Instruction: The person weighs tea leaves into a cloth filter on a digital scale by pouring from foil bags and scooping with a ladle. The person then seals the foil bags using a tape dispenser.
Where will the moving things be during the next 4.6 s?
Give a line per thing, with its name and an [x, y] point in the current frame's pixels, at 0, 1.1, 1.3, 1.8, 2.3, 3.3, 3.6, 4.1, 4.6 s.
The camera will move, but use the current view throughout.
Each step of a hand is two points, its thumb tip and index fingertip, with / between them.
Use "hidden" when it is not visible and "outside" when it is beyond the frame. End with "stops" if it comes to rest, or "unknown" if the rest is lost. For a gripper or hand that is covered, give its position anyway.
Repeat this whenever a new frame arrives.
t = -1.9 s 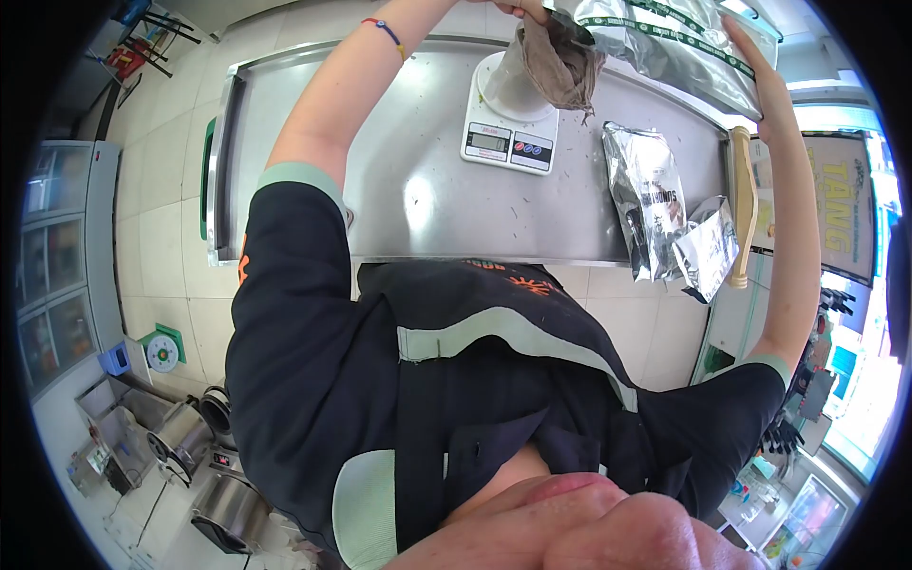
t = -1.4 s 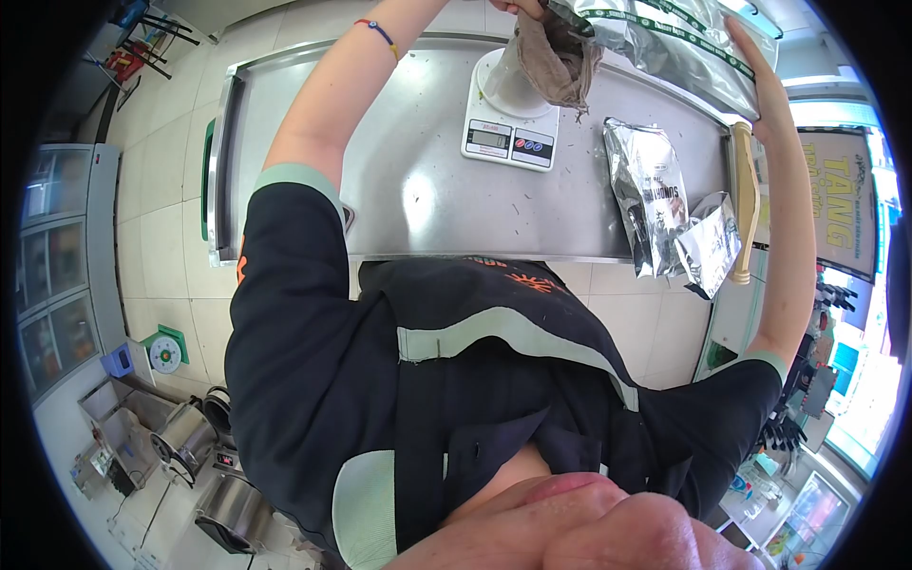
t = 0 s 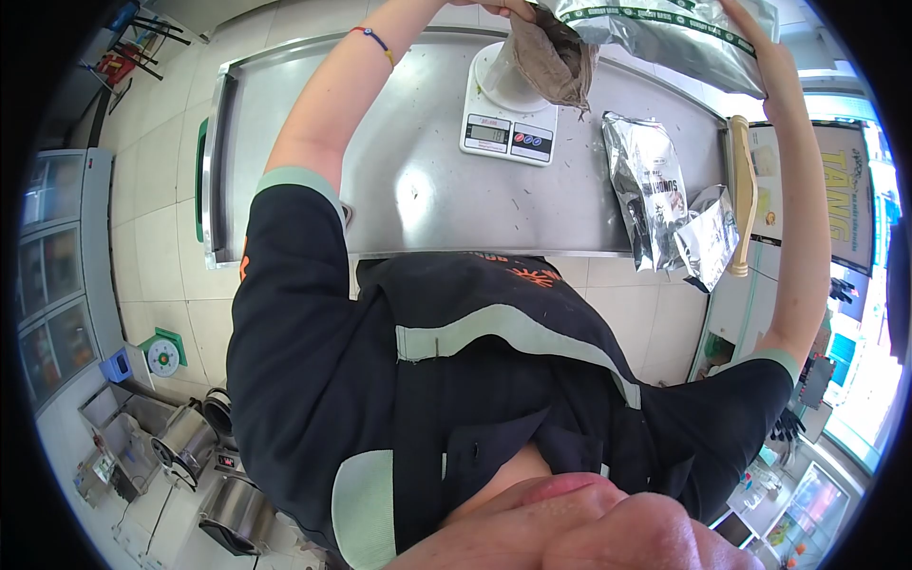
silver foil bag with green tape: [667, 34] [669, 38] [671, 38] [669, 32] [672, 36] [624, 192] [551, 260] [491, 271] [596, 438]
left hand: [527, 21]/[551, 9] [527, 21]/[537, 16] [525, 21]/[536, 17] [525, 24]/[541, 16] [531, 25]/[546, 12] [546, 29]/[569, 13] [538, 34]/[553, 0] [466, 233]/[504, 223] [597, 418]/[631, 412]
right hand: outside/[718, 8] [752, 24]/[737, 17] outside/[722, 13] outside/[724, 3] outside/[724, 3] [615, 184]/[561, 193] [543, 193]/[515, 202] [503, 210]/[484, 207] [571, 516]/[598, 502]

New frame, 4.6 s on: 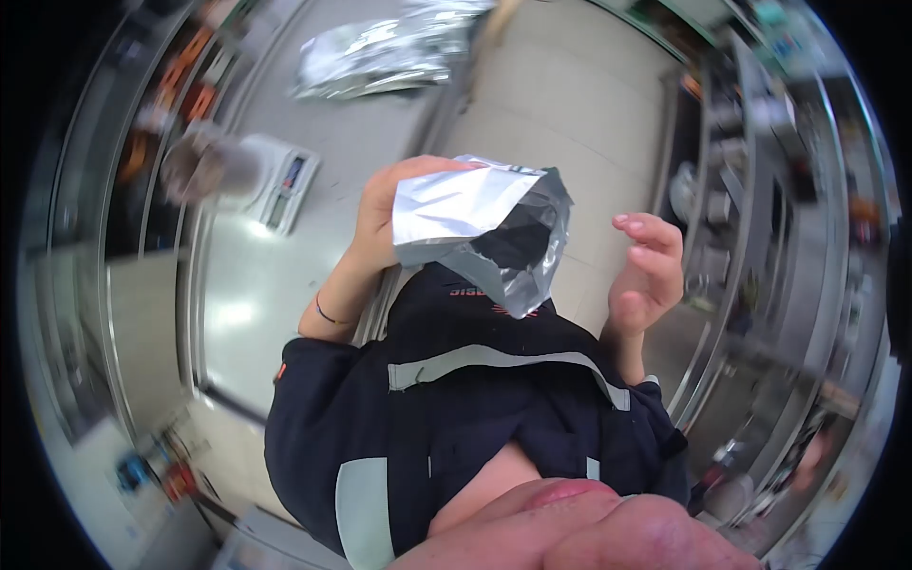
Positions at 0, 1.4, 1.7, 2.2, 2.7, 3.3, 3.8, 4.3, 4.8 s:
silver foil bag with green tape: [487, 228] [733, 428] [736, 421] [736, 442] [742, 462] [733, 458] [708, 497] [505, 507] [293, 290]
metal ladle with dark handle: hidden hidden hidden hidden [785, 491] [780, 493] [734, 555] [414, 549] [154, 150]
left hand: [453, 221]/[466, 171] [756, 420]/[752, 429] [756, 416]/[755, 423] [758, 435]/[755, 445] [763, 456]/[757, 467] [757, 455]/[747, 464] [742, 488]/[730, 504] [573, 547]/[532, 559] [337, 328]/[321, 310]
right hand: [610, 300]/[619, 249] [791, 487]/[790, 490] [782, 481]/[780, 488] [799, 484]/[800, 487] [796, 504]/[794, 504] [791, 521]/[791, 514] outside unknown

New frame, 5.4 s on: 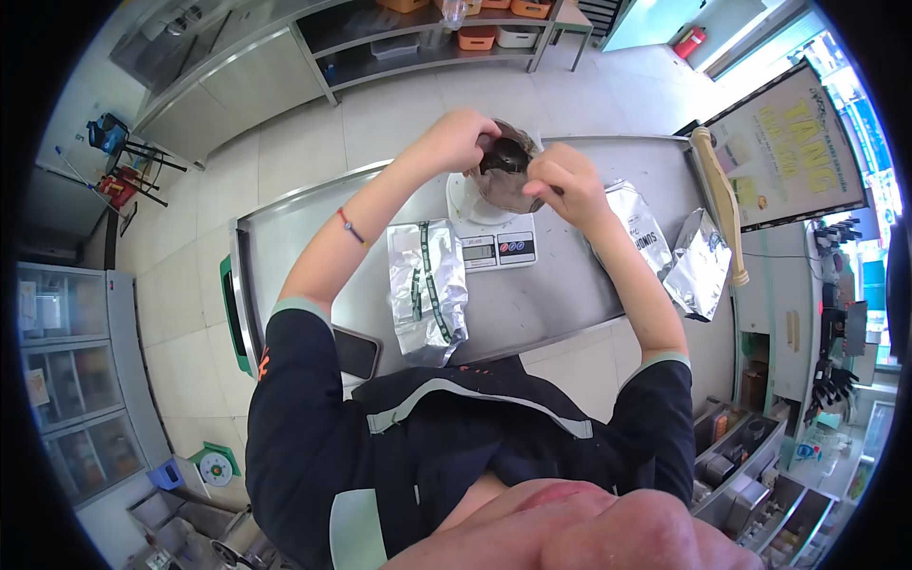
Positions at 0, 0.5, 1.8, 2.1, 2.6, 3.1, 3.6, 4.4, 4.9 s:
silver foil bag with green tape: [428, 288] [428, 288] [421, 272] [412, 268] [384, 315] [390, 342] [400, 350] [427, 277] [415, 292]
metal ladle with dark handle: [522, 171] [527, 151] [550, 145] [547, 147] [551, 145] [554, 141] [561, 138] [521, 169] [408, 305]
left hand: [482, 145]/[500, 136] [484, 163]/[519, 118] [434, 349]/[439, 288] [416, 341]/[422, 293] [349, 338]/[346, 313] [375, 324]/[356, 295] [368, 349]/[385, 355] [409, 250]/[413, 219] [396, 283]/[407, 240]
right hand: [516, 194]/[540, 181] [527, 138]/[531, 160] [620, 100]/[595, 133] [627, 104]/[602, 134] [632, 103]/[605, 130] [646, 103]/[615, 125] [653, 103]/[624, 125] [641, 90]/[620, 131] [411, 327]/[446, 313]

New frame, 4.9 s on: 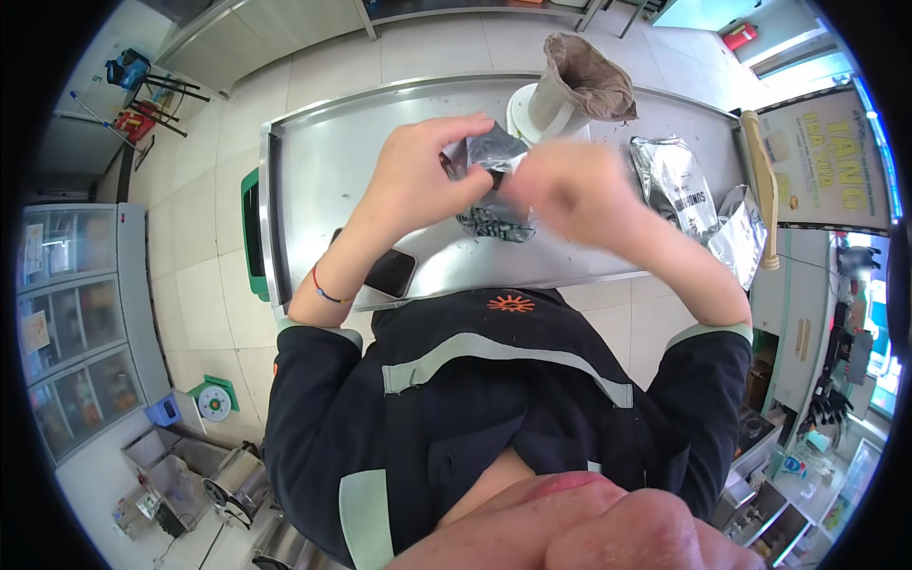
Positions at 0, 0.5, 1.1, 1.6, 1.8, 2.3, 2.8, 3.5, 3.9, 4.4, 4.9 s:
silver foil bag with green tape: [489, 185] [469, 228] [352, 223] [475, 300] [477, 266] [508, 289] [520, 288] [538, 281] [545, 276] [525, 279] [455, 301]
brown cloth filter: [587, 78] [587, 78] [587, 78] [587, 78] [587, 78] [567, 68] [614, 49] [747, 163] [779, 165] [702, 158] [702, 158]
metal ladle with dark handle: [502, 180] [685, 136] [605, 268] [613, 291] [615, 277] [687, 195] [737, 125] [781, 231] [792, 221] [673, 163] [435, 121]
translucent plastic measuring jug: [553, 110] [553, 110] [553, 110] [553, 110] [553, 110] [553, 110] [553, 110] [553, 110] [553, 110] [562, 100] [321, 134]
left hand: [473, 169]/[492, 127] [456, 257]/[456, 195] [285, 263]/[272, 264] [455, 284]/[453, 276] [464, 263]/[457, 254] [484, 309]/[479, 301] [490, 310]/[485, 301] [491, 287]/[504, 292] [499, 284]/[511, 287] [503, 302]/[510, 301] [441, 333]/[442, 330]
right hand: [505, 203]/[541, 196] [848, 228]/[800, 220] [530, 242]/[533, 233] [501, 282]/[501, 275] [499, 280]/[501, 276] [588, 104]/[606, 75] [731, 17]/[729, 35] [818, 161]/[819, 163] [836, 179]/[836, 185] [593, 134]/[589, 103] [348, 149]/[342, 148]

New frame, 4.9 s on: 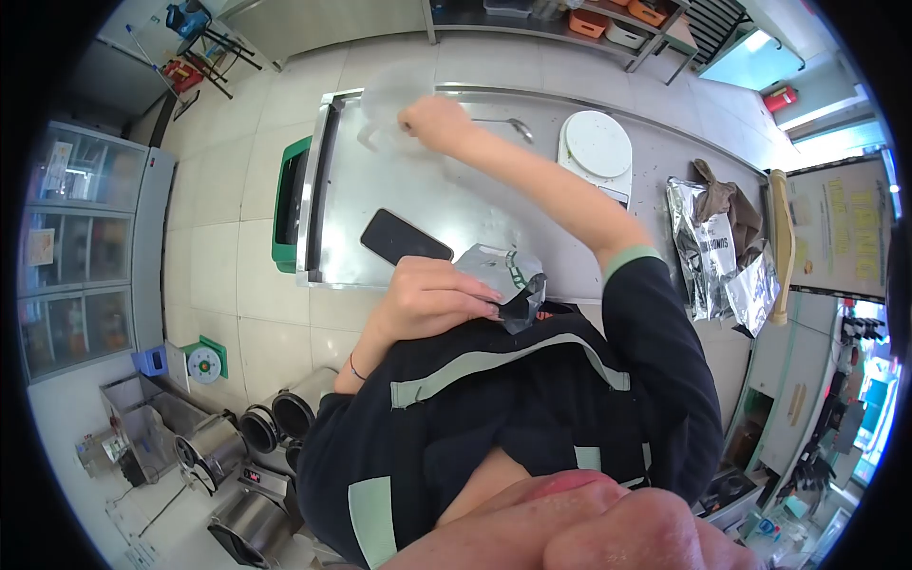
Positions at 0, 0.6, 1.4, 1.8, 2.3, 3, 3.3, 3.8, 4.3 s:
silver foil bag with green tape: [503, 284] [403, 236] [366, 224] [338, 226] [339, 216] [348, 189] [377, 222] [395, 423] [525, 552]
metal ladle with dark handle: [499, 124] hidden hidden [576, 242] [490, 196] [580, 415] [524, 513] outside outside
translucent plastic measuring jug: [396, 108] [402, 117] [396, 107] [349, 90] [356, 96] [358, 111] [445, 168] [440, 155] [440, 155]
white digital scale: [596, 160] [585, 169] [640, 211] [484, 170] [384, 166] stops
left hand: [483, 313]/[487, 309] [332, 211]/[311, 201] [411, 145]/[397, 121] [340, 119]/[334, 115] [365, 115]/[352, 114] [360, 97]/[345, 98] [465, 169]/[448, 152] [517, 428]/[501, 397] outside/[595, 560]
right hand: [413, 132]/[406, 130] [591, 167]/[610, 176] [644, 193]/[666, 205] [489, 143]/[514, 158] [412, 150]/[419, 157] [657, 387]/[650, 369] [587, 532]/[590, 518] outside outside

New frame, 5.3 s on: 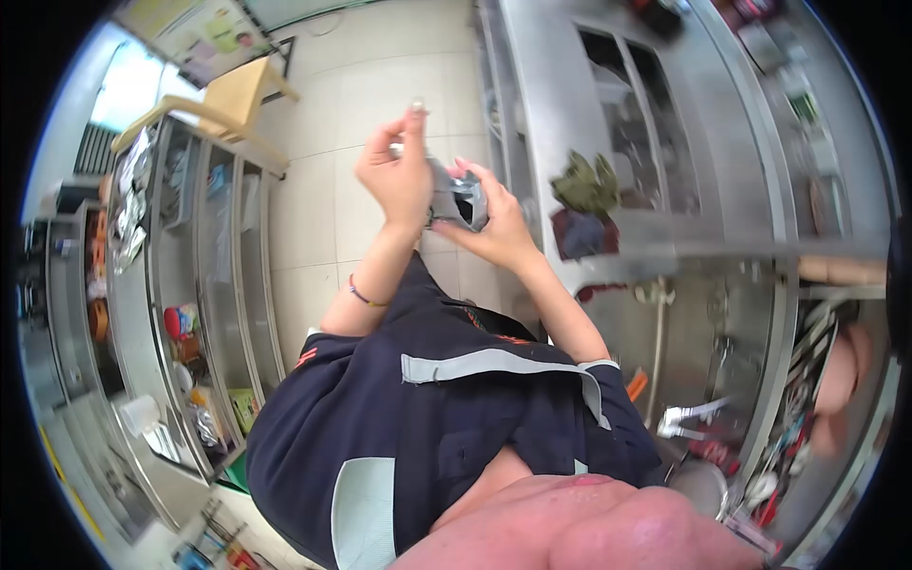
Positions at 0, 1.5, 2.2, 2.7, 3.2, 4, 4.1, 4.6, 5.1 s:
silver foil bag with green tape: [456, 197] [222, 41] outside outside outside outside outside outside outside
left hand: [415, 112]/[420, 116] [221, 44]/[217, 49] outside outside outside outside outside outside outside
right hand: [443, 228]/[464, 170] [219, 34]/[208, 43] outside outside outside outside outside outside outside

